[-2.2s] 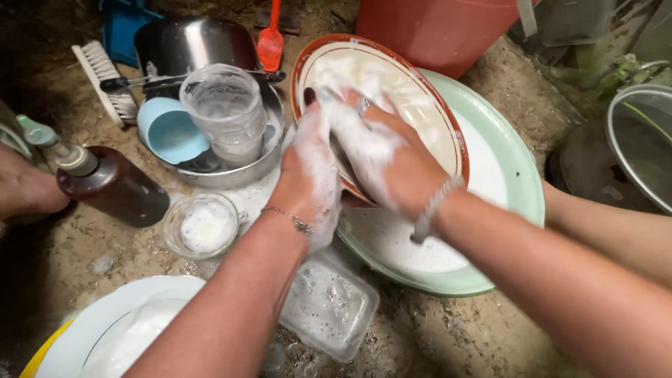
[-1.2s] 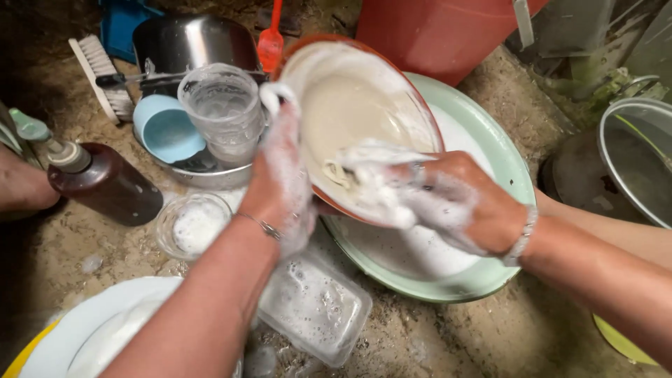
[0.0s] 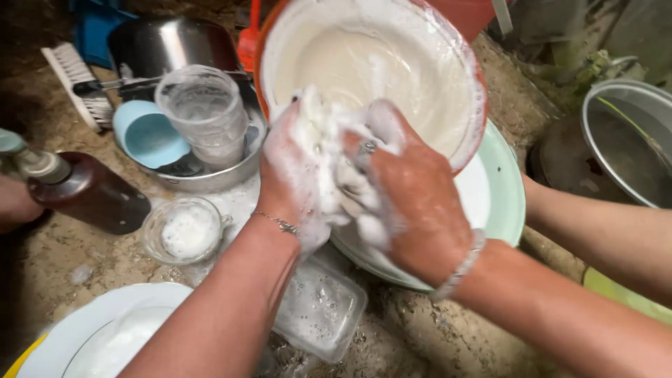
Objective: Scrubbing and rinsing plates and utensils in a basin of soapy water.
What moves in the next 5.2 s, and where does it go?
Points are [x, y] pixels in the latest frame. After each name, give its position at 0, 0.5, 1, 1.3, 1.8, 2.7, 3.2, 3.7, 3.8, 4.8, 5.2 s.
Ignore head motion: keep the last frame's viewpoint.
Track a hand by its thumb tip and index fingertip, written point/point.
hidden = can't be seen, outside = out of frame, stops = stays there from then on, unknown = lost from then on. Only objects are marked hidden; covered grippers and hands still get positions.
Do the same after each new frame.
cream plate with red-brown rim: [370, 84] [338, 117] [333, 133] [321, 133] [358, 139] [356, 130] [357, 122] [349, 114] [350, 125] [359, 147] [335, 109]
soapy cream dishcloth: [341, 163] [385, 191] [388, 188] [371, 195] [353, 135] [317, 149] [293, 172] [362, 119] [318, 158] [446, 156] [314, 127]
left hand: [295, 106]/[333, 109] [265, 103]/[316, 104] [266, 119]/[307, 121] [249, 114]/[291, 121] [294, 109]/[345, 108] [260, 101]/[314, 106] [189, 90]/[314, 107] [288, 113]/[323, 113] [275, 110]/[315, 107] [276, 108]/[300, 121] [229, 36]/[281, 66]
right hand: [369, 171]/[348, 155] [386, 201]/[380, 176] [392, 201]/[393, 198] [380, 205]/[364, 174] [335, 108]/[350, 70] [354, 181]/[334, 138] [326, 195]/[289, 174] [357, 166]/[343, 119] [348, 201]/[312, 148] [428, 158]/[442, 122] [346, 181]/[317, 132]

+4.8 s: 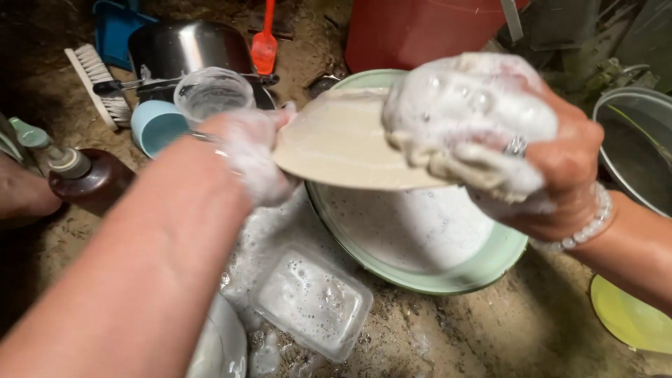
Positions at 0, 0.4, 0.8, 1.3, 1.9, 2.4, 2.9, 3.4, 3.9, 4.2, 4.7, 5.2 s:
cream plate with red-brown rim: [362, 142] [338, 103] [337, 134] [345, 145] [359, 149] [365, 190] [327, 136] [339, 159] [339, 166] [318, 118] [347, 116] [356, 157]
soapy cream dishcloth: [452, 147] [316, 119] [318, 101] [319, 78] [364, 41] [326, 79] [385, 134] [335, 115] [282, 81] [311, 126] [404, 40] [397, 85]
left hand: [278, 102]/[302, 115] [230, 28]/[283, 59] [238, 39]/[289, 73] [260, 54]/[296, 99] [299, 63]/[320, 116] [306, 100]/[323, 125] [223, 62]/[263, 77] [244, 79]/[275, 111] [236, 95]/[263, 102] [200, 104]/[246, 118] [230, 22]/[290, 51] [277, 64]/[304, 112]
right hand: [433, 150]/[448, 112] [349, 174]/[320, 123] [357, 113]/[368, 42] [316, 104]/[327, 29] [358, 16]/[343, 33] [339, 98]/[312, 79] [381, 132]/[381, 82] [364, 133]/[351, 100] [276, 134]/[255, 75] [319, 162]/[298, 114] [419, 24]/[398, 35] [401, 47]/[384, 77]

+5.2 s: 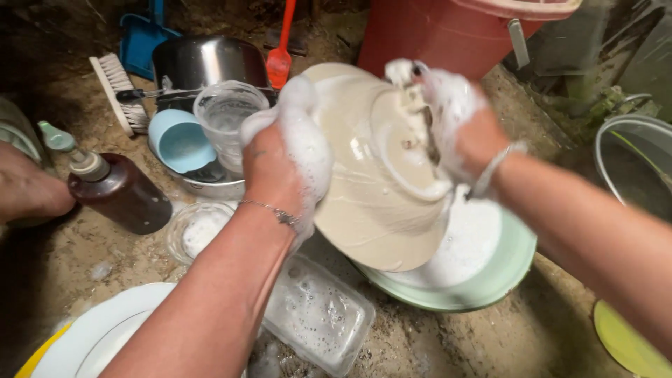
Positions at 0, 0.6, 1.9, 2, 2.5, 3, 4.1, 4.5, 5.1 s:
cream plate with red-brown rim: [373, 166] [330, 177] [287, 202] [275, 187] [283, 180] [330, 232] [141, 365] [164, 369] [173, 372]
soapy cream dishcloth: [412, 100] [349, 131] [353, 185] [295, 176] [347, 164] [436, 146] outside outside outside
left hand: [304, 78]/[324, 123] [256, 111]/[270, 147] [205, 153]/[241, 167] [207, 152]/[238, 168] [176, 131]/[225, 143] [246, 124]/[275, 153] [34, 347]/[37, 330] [76, 369]/[65, 345] [89, 366]/[68, 349]
right hand: [417, 64]/[400, 91] [366, 135]/[354, 114] [355, 176]/[362, 155] [310, 174]/[331, 131] [346, 186]/[327, 153] [386, 135]/[370, 139] outside outside outside

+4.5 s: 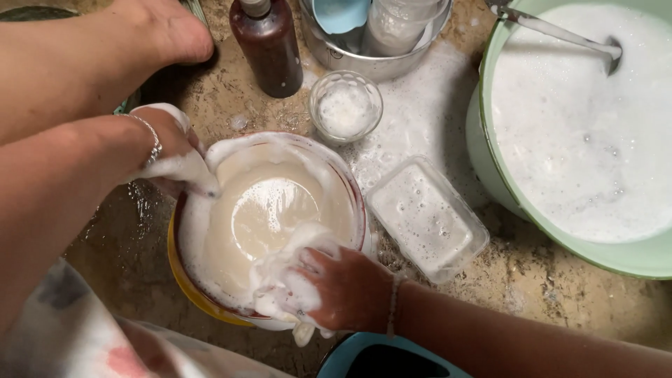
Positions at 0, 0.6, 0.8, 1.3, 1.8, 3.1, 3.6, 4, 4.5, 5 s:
cream plate with red-brown rim: [269, 226] [288, 231] [311, 242] stops
soapy cream dishcloth: [286, 286] [326, 275] [422, 210] [455, 225] stops
bunch of metal spoons: hidden hidden hidden hidden hidden hidden [595, 152] [618, 146] [558, 109] [560, 63]
left hand: [214, 193]/[206, 171] [222, 196]/[206, 176] [233, 177]/[217, 148] [554, 95]/[568, 90] [555, 148]/[528, 143] [530, 141]/[513, 147] [543, 91]/[565, 43] [623, 163]/[584, 140] [576, 113]/[562, 112] [573, 60]/[557, 68]
right hand: [303, 311]/[289, 274] [324, 293]/[305, 272] [403, 230]/[413, 196] [568, 172]/[550, 166] [608, 188]/[622, 194] [543, 184]/[535, 182] [615, 185]/[592, 186] [639, 182]/[609, 193] [638, 144]/[609, 158] outside

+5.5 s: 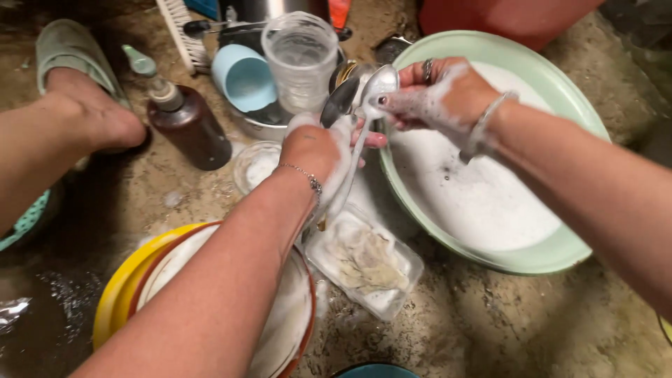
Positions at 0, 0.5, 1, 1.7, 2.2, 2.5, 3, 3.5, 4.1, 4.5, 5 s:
soapy cream dishcloth: [364, 258] [364, 258] [362, 251] [363, 152] [381, 135] [380, 115] [384, 119] [375, 112] [371, 104] [388, 103] [399, 101]
bunch of metal spoons: [338, 121] [280, 130] [302, 161] [324, 166] [346, 163] [353, 147] [357, 154] [354, 151] [340, 133] [356, 138] [366, 135]
left hand: [350, 122]/[359, 134] [287, 113]/[306, 133] [308, 146]/[319, 150] [344, 169]/[343, 175] [375, 163]/[366, 175] [370, 154]/[347, 157] [370, 162]/[362, 171] [363, 161]/[359, 168] [365, 160]/[360, 176] [387, 159]/[374, 178] [361, 165]/[364, 179]
right hand: [382, 104]/[390, 98] [348, 198]/[347, 203] [384, 268]/[347, 245] [370, 136]/[354, 152] [382, 120]/[382, 131] [391, 77]/[368, 103] [393, 113]/[380, 115] [376, 102]/[365, 115] [375, 95]/[358, 103] [388, 72]/[378, 87] [386, 98]/[376, 103]

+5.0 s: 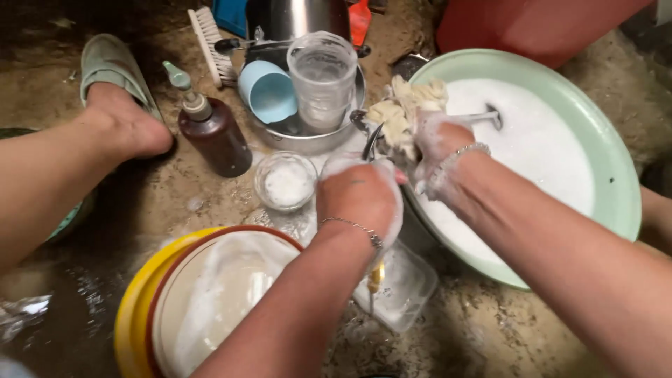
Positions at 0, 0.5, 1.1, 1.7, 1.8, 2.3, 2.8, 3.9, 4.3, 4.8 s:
soapy cream dishcloth: [403, 113] [372, 152] [317, 267] [307, 256] [310, 253] [379, 144] [420, 132] [479, 147] [496, 146] [495, 140]
bunch of metal spoons: [371, 147] [311, 151] [217, 258] [200, 247] [197, 246] [272, 129] [372, 128] [464, 138] [477, 135] [464, 142]
silver spoon: hidden hidden [232, 288] [208, 288] [246, 275] stops
left hand: [366, 176]/[369, 189] [316, 187]/[317, 200] [188, 274]/[203, 263] [178, 263]/[179, 265] [176, 253]/[176, 253] [286, 139]/[294, 138] [384, 148]/[369, 134] [471, 163]/[444, 153] [476, 165]/[460, 157] [461, 161]/[441, 162]
right hand: [391, 111]/[381, 115] [371, 147]/[365, 162] [310, 271]/[337, 258] [304, 255]/[313, 213] [309, 247]/[323, 211] [393, 142]/[361, 132] [459, 94]/[399, 119] [476, 105]/[461, 129] [487, 97]/[473, 122] [468, 102]/[473, 129]

